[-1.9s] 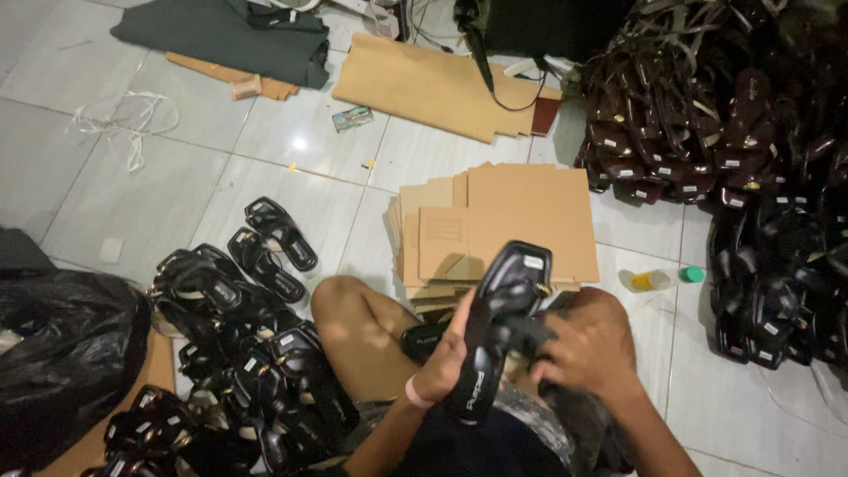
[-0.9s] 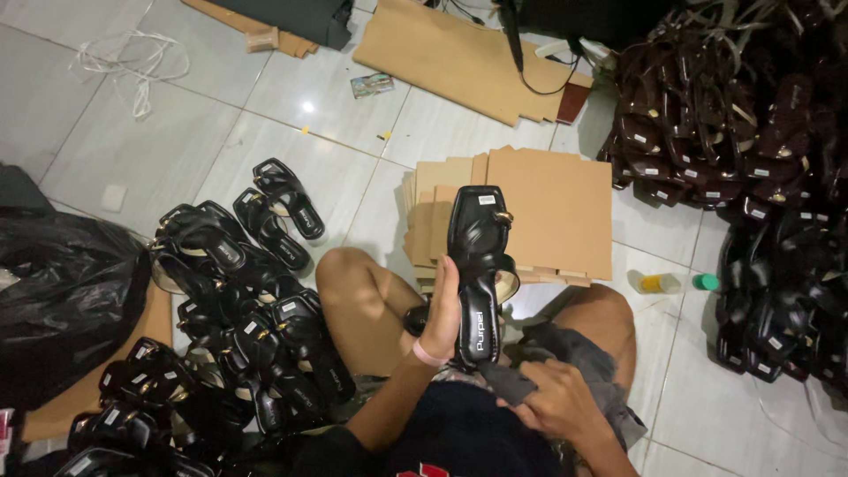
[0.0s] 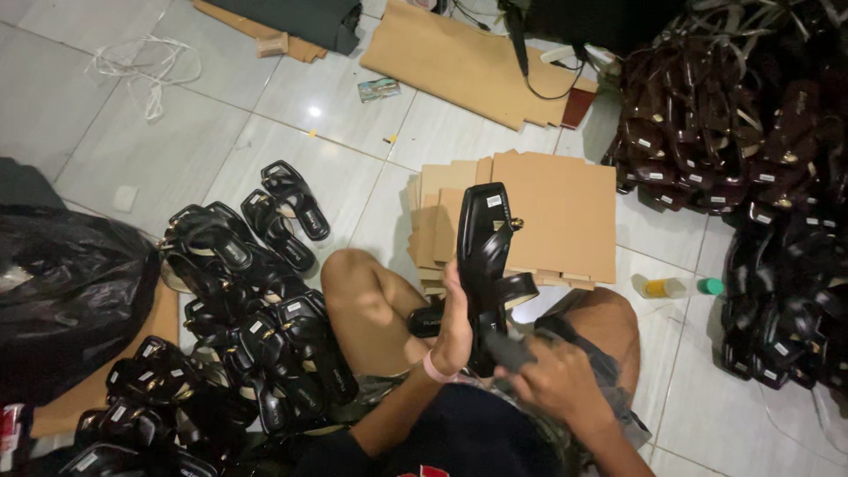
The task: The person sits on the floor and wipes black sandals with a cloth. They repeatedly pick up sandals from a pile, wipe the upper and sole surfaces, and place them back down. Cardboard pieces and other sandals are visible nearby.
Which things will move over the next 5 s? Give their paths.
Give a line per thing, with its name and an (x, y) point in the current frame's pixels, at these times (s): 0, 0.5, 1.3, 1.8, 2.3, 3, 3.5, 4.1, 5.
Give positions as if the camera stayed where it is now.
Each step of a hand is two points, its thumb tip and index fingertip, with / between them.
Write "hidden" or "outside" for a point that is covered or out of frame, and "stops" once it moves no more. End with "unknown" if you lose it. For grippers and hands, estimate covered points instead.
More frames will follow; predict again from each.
black sandal with gold buckle: (486, 276) (508, 292) (523, 308) (530, 309) (521, 308) (519, 325) (520, 319) (524, 305) (543, 310)
dark gray wiping cloth: (543, 351) (563, 322) (543, 340) (578, 350) (577, 361) (565, 361) (555, 347) (571, 329) (543, 350)
left hand: (448, 280)/(471, 249) (526, 362)/(496, 267) (510, 369)/(525, 290) (519, 358)/(521, 280) (511, 352)/(501, 273) (491, 306)/(520, 280) (522, 345)/(504, 272) (515, 345)/(510, 288) (504, 378)/(516, 307)
right hand: (505, 375)/(524, 364) (554, 338)/(561, 321) (544, 377)/(556, 365) (558, 373)/(562, 349) (541, 369)/(563, 365) (516, 390)/(533, 379) (529, 364)/(544, 346) (553, 342)/(565, 335) (536, 391)/(572, 353)

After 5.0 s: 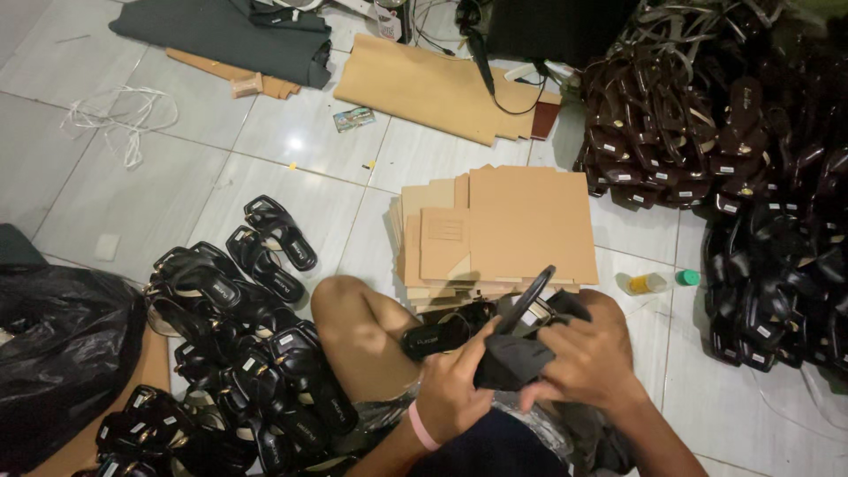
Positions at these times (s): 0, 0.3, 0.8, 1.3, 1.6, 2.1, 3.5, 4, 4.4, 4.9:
black sandal with gold buckle: (517, 318) (515, 339) (518, 350) (518, 358) (514, 354) (512, 356) (349, 227) stops
black sandal with gold buckle: (447, 333) (447, 333) (447, 333) (447, 333) (447, 333) (447, 333) (447, 333) (518, 311) (536, 267) (451, 300)
dark gray wiping cloth: (523, 358) (532, 356) (553, 348) (582, 343) (596, 358) (587, 362) (593, 358) (618, 333) (625, 336) (617, 330)
small bottle with yellow label: (645, 284) (645, 284) (645, 284) (645, 284) (645, 284) (645, 284) (645, 284) (645, 284) (645, 284) (704, 289)
left hand: (488, 389)/(492, 319) (484, 393)/(494, 322) (484, 395)/(496, 324) (485, 391)/(500, 324) (484, 359)/(488, 311) (490, 388)/(493, 338) (430, 327)/(411, 307) (476, 379)/(478, 358) (487, 351)/(472, 301) (426, 318)/(457, 291)
right hand: (520, 398)/(550, 357) (517, 398)/(555, 358) (533, 372)/(576, 348) (573, 372)/(590, 333) (606, 362)/(601, 335) (588, 382)/(587, 346) (648, 319)/(657, 336) (657, 278)/(684, 282) (677, 272)/(705, 299) (738, 305)/(703, 279)

